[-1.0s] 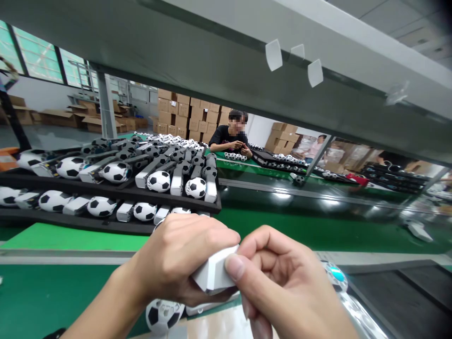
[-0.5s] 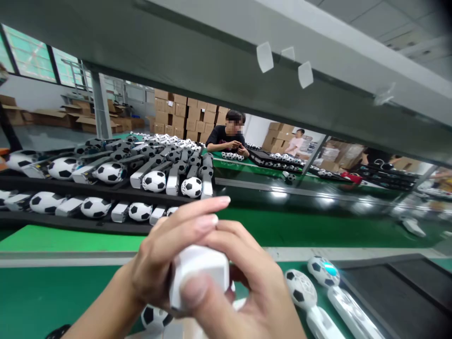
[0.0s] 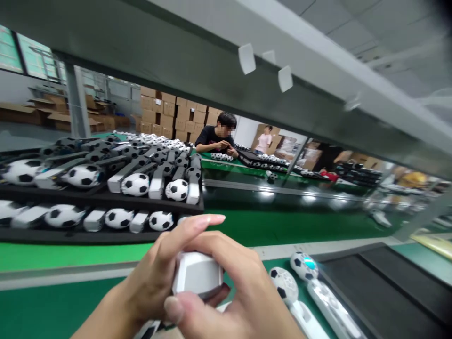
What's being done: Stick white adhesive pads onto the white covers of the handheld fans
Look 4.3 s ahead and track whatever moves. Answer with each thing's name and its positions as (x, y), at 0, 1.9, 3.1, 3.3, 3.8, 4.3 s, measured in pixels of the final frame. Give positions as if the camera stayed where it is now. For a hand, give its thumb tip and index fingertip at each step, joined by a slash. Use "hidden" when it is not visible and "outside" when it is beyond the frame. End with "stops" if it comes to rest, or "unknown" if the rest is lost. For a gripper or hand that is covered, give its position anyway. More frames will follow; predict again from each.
soccer-ball handheld fan: (192, 282) (285, 223) stops
soccer-ball handheld fan: hidden (163, 217) (175, 253) (174, 254) (175, 254) (174, 271)
white adhesive pad: hidden (210, 267) (202, 269) (203, 269) (203, 269) (179, 295)
left hand: (223, 284)/(212, 213) (178, 209)/(176, 204) (208, 271)/(208, 244) (206, 265)/(206, 245) (208, 269)/(207, 245) (198, 305)/(200, 227)
right hand: (163, 308)/(169, 252) (203, 259)/(217, 267) (197, 270)/(219, 266) (196, 268)/(220, 266) (203, 251)/(215, 267) (175, 266)/(159, 247)

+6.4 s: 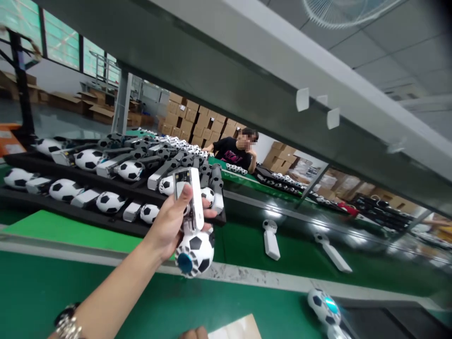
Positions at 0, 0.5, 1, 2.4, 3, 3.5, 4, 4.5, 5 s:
soccer-ball handheld fan: (191, 224) (198, 232) (215, 240) outside outside (138, 328) (218, 253) stops
white adhesive pad: hidden hidden hidden hidden hidden outside (255, 269) (240, 266) (241, 269)
backing sheet of adhesive pads: (233, 331) (233, 331) (203, 316) outside outside (190, 338) stops
left hand: (195, 176)/(202, 199) (215, 192)/(203, 197) (238, 227)/(218, 201) outside outside outside/(175, 306) (214, 251)/(236, 242) (203, 248)/(228, 241) (203, 249)/(232, 243)

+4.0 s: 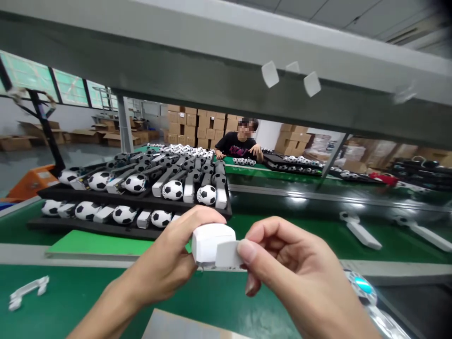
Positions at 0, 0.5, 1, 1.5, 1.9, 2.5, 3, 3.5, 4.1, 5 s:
soccer-ball handheld fan: (205, 245) (205, 244) (206, 245) (205, 244) (206, 246) (224, 255) (265, 232) stops
soccer-ball handheld fan: (374, 309) (374, 309) (374, 309) (374, 309) (374, 309) (374, 309) (377, 310) (379, 312) (293, 332) (178, 219)
white adhesive pad: (228, 254) (219, 254) (221, 257) (221, 254) (213, 255) (228, 264) hidden hidden hidden hidden
left hand: (206, 244)/(226, 233) (198, 243)/(220, 233) (198, 244)/(220, 235) (199, 242)/(221, 233) (204, 245)/(224, 230) (224, 263)/(233, 238) unknown
right hand: (230, 240)/(240, 252) (224, 251)/(234, 259) (219, 249)/(234, 258) (242, 227)/(230, 249) (246, 233)/(239, 226) (223, 273)/(216, 244) (313, 269)/(302, 252) (365, 326)/(365, 302) outside/(254, 324) unknown

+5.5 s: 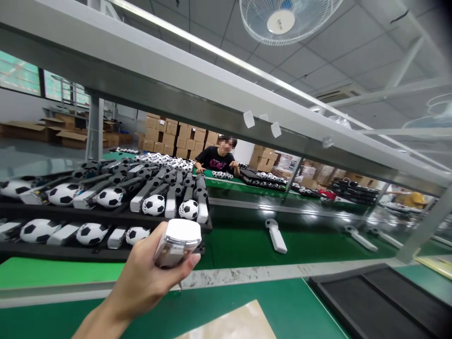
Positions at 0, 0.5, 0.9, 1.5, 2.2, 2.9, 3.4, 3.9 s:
soccer-ball handheld fan: (177, 247) (179, 249) (181, 265) (182, 266) (183, 267) (219, 284) (240, 237) (253, 238)
white adhesive pad: hidden outside (211, 275) (204, 275) (205, 278) hidden hidden hidden
left hand: (198, 250)/(186, 251) (195, 254)/(190, 242) (186, 259)/(195, 254) (190, 258)/(197, 253) (192, 261)/(197, 252) (216, 289)/(232, 247) unknown

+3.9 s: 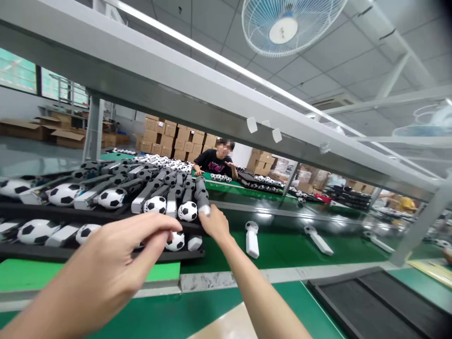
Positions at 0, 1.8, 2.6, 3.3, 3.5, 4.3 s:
soccer-ball handheld fan: (203, 198) (178, 239) (182, 260) (183, 262) (182, 266) (197, 271)
white adhesive pad: hidden outside (207, 268) stops
right hand: (202, 208)/(206, 206) (194, 323)/(205, 323) (213, 253)/(219, 270) (212, 253)/(219, 267) (213, 250)/(216, 269) (195, 281)/(192, 251)

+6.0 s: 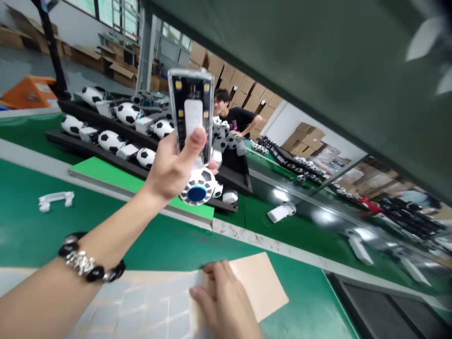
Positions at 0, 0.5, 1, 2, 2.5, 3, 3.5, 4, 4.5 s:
soccer-ball handheld fan: (194, 139) (221, 184) (234, 185) (262, 226) (285, 229) (289, 230) (295, 231) (302, 234) (300, 232)
white adhesive pad: hidden hidden hidden (283, 244) (266, 238) (288, 243) (320, 252) (294, 255) (292, 250)
left hand: (209, 126)/(209, 151) (241, 171)/(230, 170) (247, 197)/(240, 189) (247, 234)/(261, 232) (260, 236)/(276, 227) unknown

